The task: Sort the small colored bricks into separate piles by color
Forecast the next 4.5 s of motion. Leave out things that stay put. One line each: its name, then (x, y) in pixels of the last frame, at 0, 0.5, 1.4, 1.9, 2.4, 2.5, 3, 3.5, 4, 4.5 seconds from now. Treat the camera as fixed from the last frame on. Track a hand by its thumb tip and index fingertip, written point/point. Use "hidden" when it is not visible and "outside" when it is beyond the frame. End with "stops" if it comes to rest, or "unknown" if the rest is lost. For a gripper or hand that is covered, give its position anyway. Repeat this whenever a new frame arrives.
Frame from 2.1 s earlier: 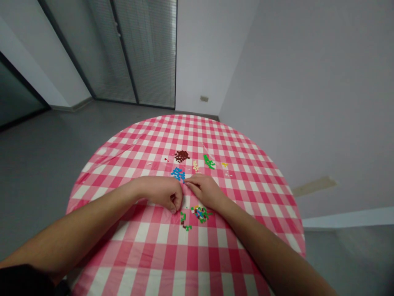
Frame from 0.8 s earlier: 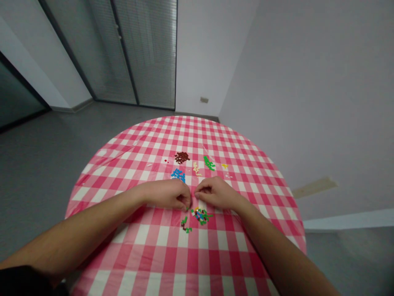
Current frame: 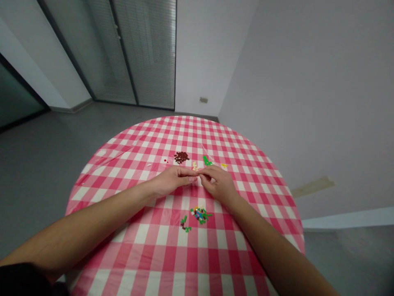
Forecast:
small green brick: (199, 173) (213, 167) hidden hidden hidden hidden hidden hidden hidden hidden
long green brick: (185, 219) (185, 219) (193, 177) (205, 170) hidden hidden hidden hidden hidden hidden
long green brick: (210, 215) (210, 215) (210, 215) (210, 215) (210, 215) (210, 215) (210, 180) (210, 167) hidden hidden
small green brick: hidden hidden hidden (192, 210) (192, 209) (192, 209) (193, 203) (194, 187) (192, 180) (211, 167)
left hand: (196, 180)/(203, 177) (186, 210)/(193, 212) (193, 181)/(189, 178) (192, 189)/(194, 189) (191, 211)/(194, 216) (190, 209)/(192, 214) (187, 206)/(193, 206) (195, 185)/(187, 181) (192, 183)/(187, 178) (191, 206)/(199, 208)
right hand: (202, 175)/(196, 175) (214, 168)/(213, 168) (197, 180)/(192, 179) (206, 172)/(204, 172) (212, 186)/(209, 187) (213, 207)/(210, 205) (213, 183)/(211, 185) (210, 170)/(207, 170) (194, 183)/(191, 183) (212, 167)/(210, 168)

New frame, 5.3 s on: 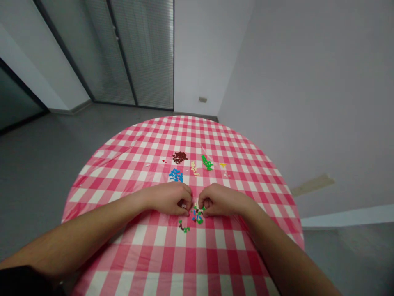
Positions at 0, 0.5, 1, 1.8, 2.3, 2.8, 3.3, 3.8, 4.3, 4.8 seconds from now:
green brick: (202, 211) (203, 195) (211, 167) hidden hidden hidden hidden hidden hidden hidden
tiny green brick: hidden (204, 199) (204, 199) (204, 199) (202, 198) (213, 165) hidden hidden hidden hidden
small green brick: hidden hidden hidden hidden hidden (196, 209) (194, 207) (209, 169) hidden hidden
small green brick: hidden hidden (180, 221) (180, 221) (180, 221) (180, 221) (180, 221) (180, 221) (182, 215) (184, 209)
left hand: (188, 213)/(188, 216) (191, 205)/(196, 208) (193, 205)/(196, 207) (193, 206)/(199, 206) (194, 208)/(199, 206) (184, 208)/(194, 204) (174, 208)/(179, 209) (181, 207)/(180, 215) (183, 231)/(182, 226) (182, 211)/(187, 213)
right hand: (207, 213)/(201, 212) (212, 200)/(203, 200) (213, 170)/(209, 167) (210, 188)/(205, 191) (206, 193)/(201, 191) (212, 168)/(209, 168) (200, 208)/(191, 212) (209, 172)/(206, 173) (202, 216)/(195, 214) (206, 209)/(199, 213)

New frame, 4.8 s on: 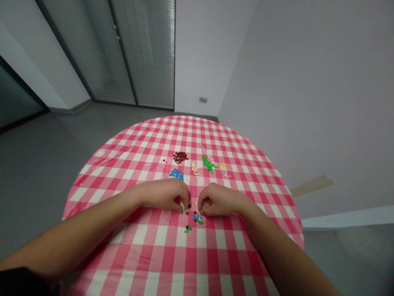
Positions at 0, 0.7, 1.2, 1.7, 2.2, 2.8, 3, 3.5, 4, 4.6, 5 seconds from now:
small green brick: (199, 211) (216, 168) (213, 171) hidden hidden hidden hidden hidden hidden hidden hidden
small green brick: (185, 209) (186, 209) (187, 208) (194, 179) (215, 164) hidden hidden hidden hidden hidden hidden
small green brick: (190, 228) (190, 228) (190, 228) (190, 228) (190, 228) (190, 229) (190, 228) (190, 218) (194, 202) (198, 182) (215, 167)
left hand: (182, 211)/(187, 214) (183, 207)/(182, 212) (187, 208)/(187, 214) (194, 180)/(192, 186) (193, 215)/(198, 215) (192, 232)/(186, 235) (190, 227)/(184, 230) (186, 218)/(190, 221) (190, 204)/(192, 205) (197, 182)/(195, 188) (194, 192)/(195, 195)
right hand: (206, 210)/(199, 213) (221, 168)/(216, 167) (216, 173)/(211, 173) (197, 183)/(194, 180) (214, 164)/(211, 164) (214, 166)/(210, 162) (226, 160)/(222, 154) (223, 158)/(218, 156) (213, 165)/(206, 162) (199, 184)/(195, 184) (216, 166)/(214, 166)

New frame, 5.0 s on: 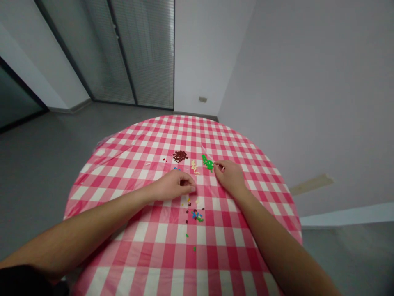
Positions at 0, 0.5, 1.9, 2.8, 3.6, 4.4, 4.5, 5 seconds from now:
small green brick: (201, 220) (198, 217) (201, 214) (198, 213) (198, 213) (199, 194) (203, 180) hidden
left hand: (194, 190)/(194, 194) (189, 217)/(193, 216) (188, 202)/(194, 207) (196, 181)/(197, 184) (185, 206)/(191, 208) (186, 203)/(190, 208) (185, 203)/(189, 208) (169, 205)/(174, 216)
right hand: (215, 165)/(213, 165) (203, 219)/(198, 217) (212, 217)/(208, 224) (198, 182)/(195, 182) (202, 187)/(200, 188) (203, 194)/(199, 196) (206, 180)/(203, 182) (207, 201)/(202, 201)

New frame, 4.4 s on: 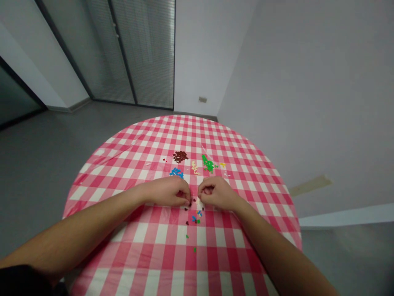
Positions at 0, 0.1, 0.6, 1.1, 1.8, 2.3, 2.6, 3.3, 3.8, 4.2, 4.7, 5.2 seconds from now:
small green brick: (199, 195) (204, 181) hidden hidden hidden hidden hidden hidden hidden hidden hidden hidden
bunch of small brown bricks: hidden hidden hidden hidden (190, 204) (190, 204) (190, 204) (190, 204) (190, 204) (192, 205) (193, 207) (193, 196)
left hand: (187, 204)/(191, 208) (186, 204)/(189, 209) (169, 205)/(175, 217) (185, 209)/(189, 215) (178, 202)/(181, 205) (175, 205)/(180, 205) (184, 205)/(188, 207) (186, 201)/(191, 208) (182, 200)/(188, 206) (192, 203)/(195, 212) (191, 205)/(194, 217) (191, 197)/(195, 201)
right hand: (204, 194)/(200, 197) (207, 181)/(204, 183) (208, 202)/(202, 202) (206, 188)/(203, 191) (198, 196)/(195, 199) (190, 212)/(191, 200) (192, 207)/(191, 205) (201, 201)/(196, 204) (203, 203)/(198, 206) (209, 204)/(203, 207) (206, 204)/(200, 206) (204, 204)/(200, 206)

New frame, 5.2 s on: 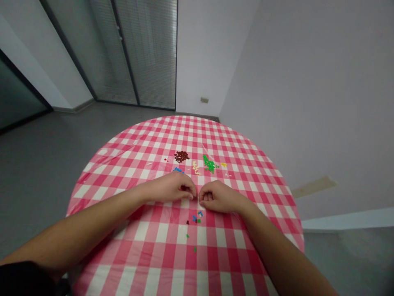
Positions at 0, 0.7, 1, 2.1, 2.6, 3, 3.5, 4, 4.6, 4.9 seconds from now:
bunch of small brown bricks: (193, 196) (184, 160) (181, 158) hidden hidden hidden hidden hidden hidden hidden
tiny white brick: (200, 201) (197, 193) (197, 193) (227, 175) hidden hidden hidden hidden hidden hidden
tiny yellow brick: hidden (185, 198) (185, 198) (185, 198) (185, 202) (186, 202) (187, 202) (196, 177) stops
left hand: (192, 196)/(195, 200) (186, 164)/(185, 163) (180, 158)/(181, 162) (182, 196)/(188, 204) (180, 202)/(177, 209) (179, 207)/(181, 210) (182, 204)/(180, 210) (195, 182)/(194, 186) (198, 181)/(196, 182) (196, 180)/(199, 180)
right hand: (205, 204)/(200, 205) (200, 195)/(197, 196) (200, 195)/(196, 193) (232, 175)/(231, 182) (210, 178)/(205, 181) (214, 174)/(209, 173) (214, 174)/(210, 173) (198, 184)/(197, 179) (198, 181)/(195, 183) (199, 180)/(197, 182)

